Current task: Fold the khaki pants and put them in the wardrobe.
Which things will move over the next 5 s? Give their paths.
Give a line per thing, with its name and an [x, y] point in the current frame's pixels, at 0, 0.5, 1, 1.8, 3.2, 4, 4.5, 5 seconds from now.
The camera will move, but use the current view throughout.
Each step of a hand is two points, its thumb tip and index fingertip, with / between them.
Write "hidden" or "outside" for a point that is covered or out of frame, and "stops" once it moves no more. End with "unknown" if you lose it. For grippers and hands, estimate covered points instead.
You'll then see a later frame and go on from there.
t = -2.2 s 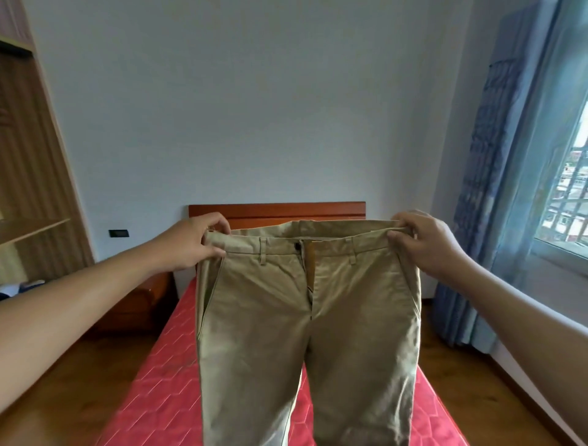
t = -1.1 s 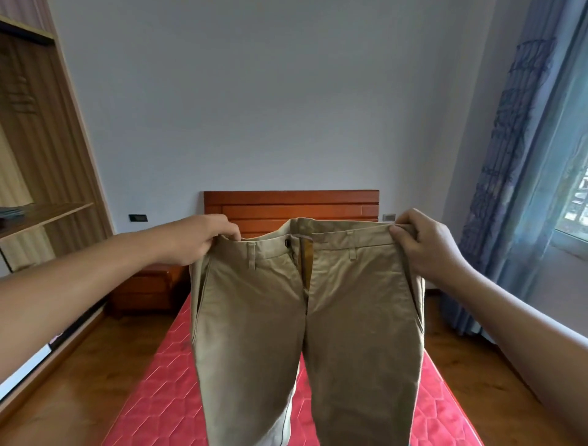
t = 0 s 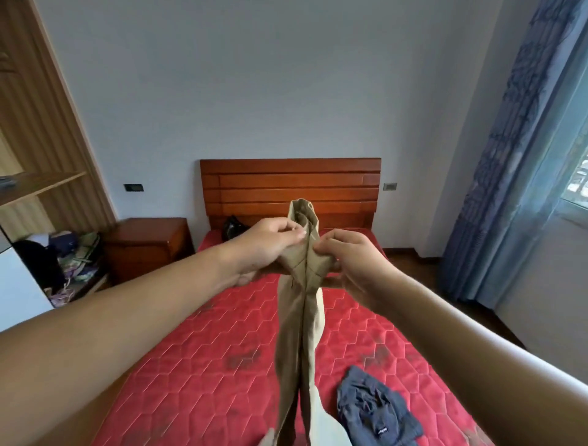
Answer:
khaki pants: [300, 322] [310, 346] [291, 338] [273, 352] [278, 295] [275, 273] [255, 280] [259, 290]
left hand: [306, 232]/[308, 238] [293, 281]/[301, 246] [277, 260]/[295, 252] [252, 274]/[276, 269] [289, 208]/[301, 187] [273, 146]/[284, 143] [205, 149]/[220, 141] [223, 148]/[234, 143]
right hand: [314, 248]/[314, 253] [338, 239]/[338, 245] [339, 296]/[344, 272] [336, 284]/[344, 294] [307, 215]/[303, 213] [358, 267]/[341, 282] [327, 278]/[315, 270] [321, 299]/[324, 287]

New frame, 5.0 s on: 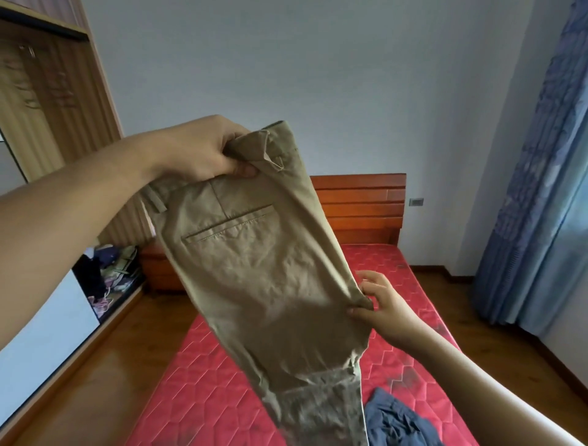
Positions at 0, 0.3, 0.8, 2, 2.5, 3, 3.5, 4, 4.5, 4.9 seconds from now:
khaki pants: [285, 299] [292, 304] [338, 364] [229, 368] [246, 366] [275, 326] [276, 383] [279, 410] [275, 432] [272, 438]
left hand: [256, 172]/[265, 167] [288, 167]/[298, 163] [333, 218]/[337, 205] [168, 277]/[170, 254] [218, 315]/[219, 298] [252, 261]/[251, 249] [259, 393]/[257, 381] outside outside outside
right hand: [343, 311]/[346, 300] [354, 329]/[354, 329] [362, 238]/[357, 242] [285, 270]/[281, 266] [305, 322]/[292, 298] [297, 268]/[299, 260] [300, 392]/[305, 389] outside outside outside

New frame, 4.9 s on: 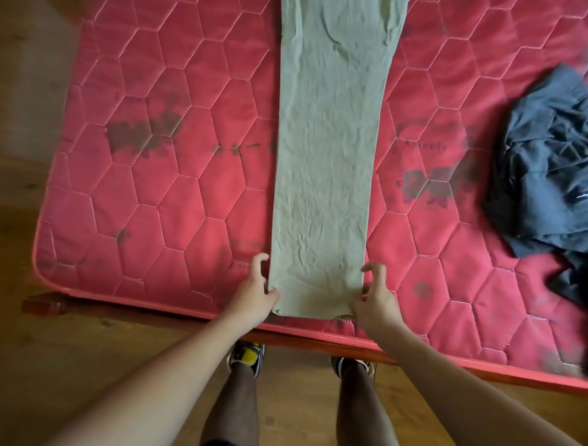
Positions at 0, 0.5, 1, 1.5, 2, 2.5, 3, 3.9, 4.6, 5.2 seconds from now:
khaki pants: [328, 138] [333, 83] [332, 90] [332, 140] [329, 144] [328, 148] [327, 89] [325, 160] [325, 150] [325, 149]
left hand: [276, 291]/[272, 260] [268, 246]/[285, 232] [299, 168]/[301, 163] [282, 230]/[294, 217] [286, 232]/[292, 217] [275, 237]/[282, 237] [279, 113]/[291, 122] [281, 281]/[279, 278] [271, 141]/[261, 105] [304, 139]/[299, 107]
right hand: [363, 303]/[358, 276] [369, 259]/[353, 249] [355, 157]/[344, 165] [356, 233]/[346, 233] [355, 251]/[345, 245] [346, 251]/[339, 246] [365, 123]/[358, 134] [347, 298]/[346, 292] [358, 151]/[369, 125] [330, 140]/[339, 103]

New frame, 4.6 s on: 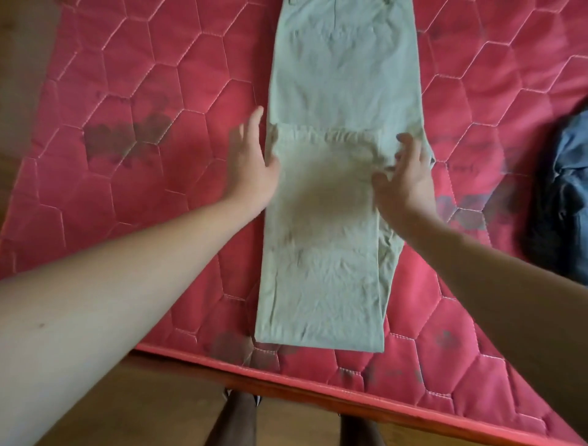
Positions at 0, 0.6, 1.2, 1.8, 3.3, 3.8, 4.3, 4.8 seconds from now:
khaki pants: [338, 170] [338, 167] [338, 167] [338, 167] [339, 175] [336, 139] [341, 159] [336, 207]
left hand: [274, 156]/[263, 114] [313, 154]/[308, 117] [327, 94]/[324, 52] [278, 217]/[266, 194] [279, 251]/[279, 240] [288, 126]/[291, 118] [291, 277]/[288, 272] [285, 321]/[275, 316]
right hand: [378, 172]/[392, 142] [344, 158]/[356, 114] [344, 97]/[357, 59] [368, 203]/[380, 190] [359, 254]/[351, 247] [370, 111]/[368, 109] [357, 282]/[349, 278] [350, 332]/[346, 326]

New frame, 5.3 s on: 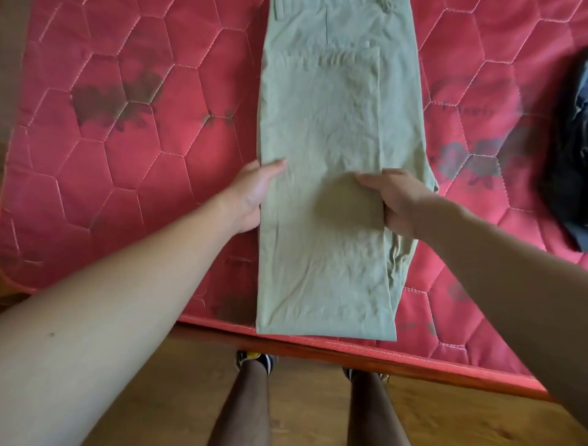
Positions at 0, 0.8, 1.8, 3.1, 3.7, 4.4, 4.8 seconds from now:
khaki pants: [335, 166] [337, 149] [338, 148] [338, 148] [339, 165] [343, 94] [343, 149]
left hand: [290, 164]/[288, 166] [293, 144]/[285, 144] [303, 221]/[294, 182] [291, 201]/[280, 160] [243, 271]/[270, 244] [269, 107]/[281, 113] [258, 192]/[268, 179]
right hand: [352, 180]/[348, 183] [361, 154]/[357, 162] [333, 230]/[348, 184] [367, 200]/[375, 160] [416, 296]/[389, 251] [395, 144]/[381, 135] [395, 207]/[411, 223]

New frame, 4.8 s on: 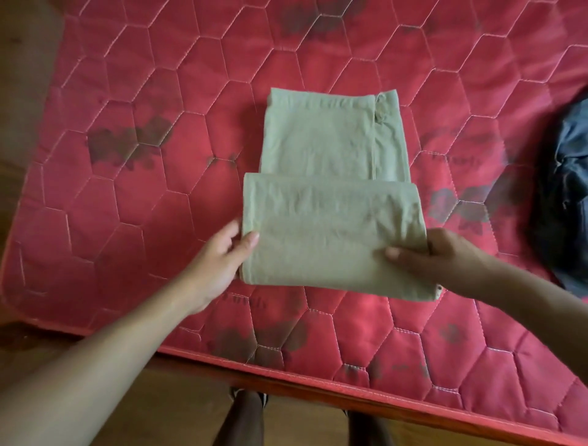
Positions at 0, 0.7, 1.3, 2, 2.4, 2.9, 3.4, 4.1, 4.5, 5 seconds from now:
khaki pants: [335, 202] [333, 174] [338, 151] [326, 180] [326, 170] [324, 175] [324, 175] [320, 277] [317, 298] [345, 188]
left hand: [256, 234]/[266, 222] [272, 143]/[268, 144] [261, 160]/[261, 157] [254, 205]/[254, 203] [253, 181]/[237, 144] [298, 187]/[292, 145] [287, 188]/[281, 153] [296, 218]/[287, 189] [269, 246]/[275, 233] [282, 291]/[290, 252]
right hand: [384, 256]/[402, 265] [379, 164]/[384, 171] [400, 146]/[395, 132] [378, 172]/[381, 145] [386, 158]/[405, 109] [329, 178]/[348, 136] [342, 206]/[349, 174] [344, 221]/[361, 189] [358, 248]/[357, 229] [374, 297]/[382, 264]

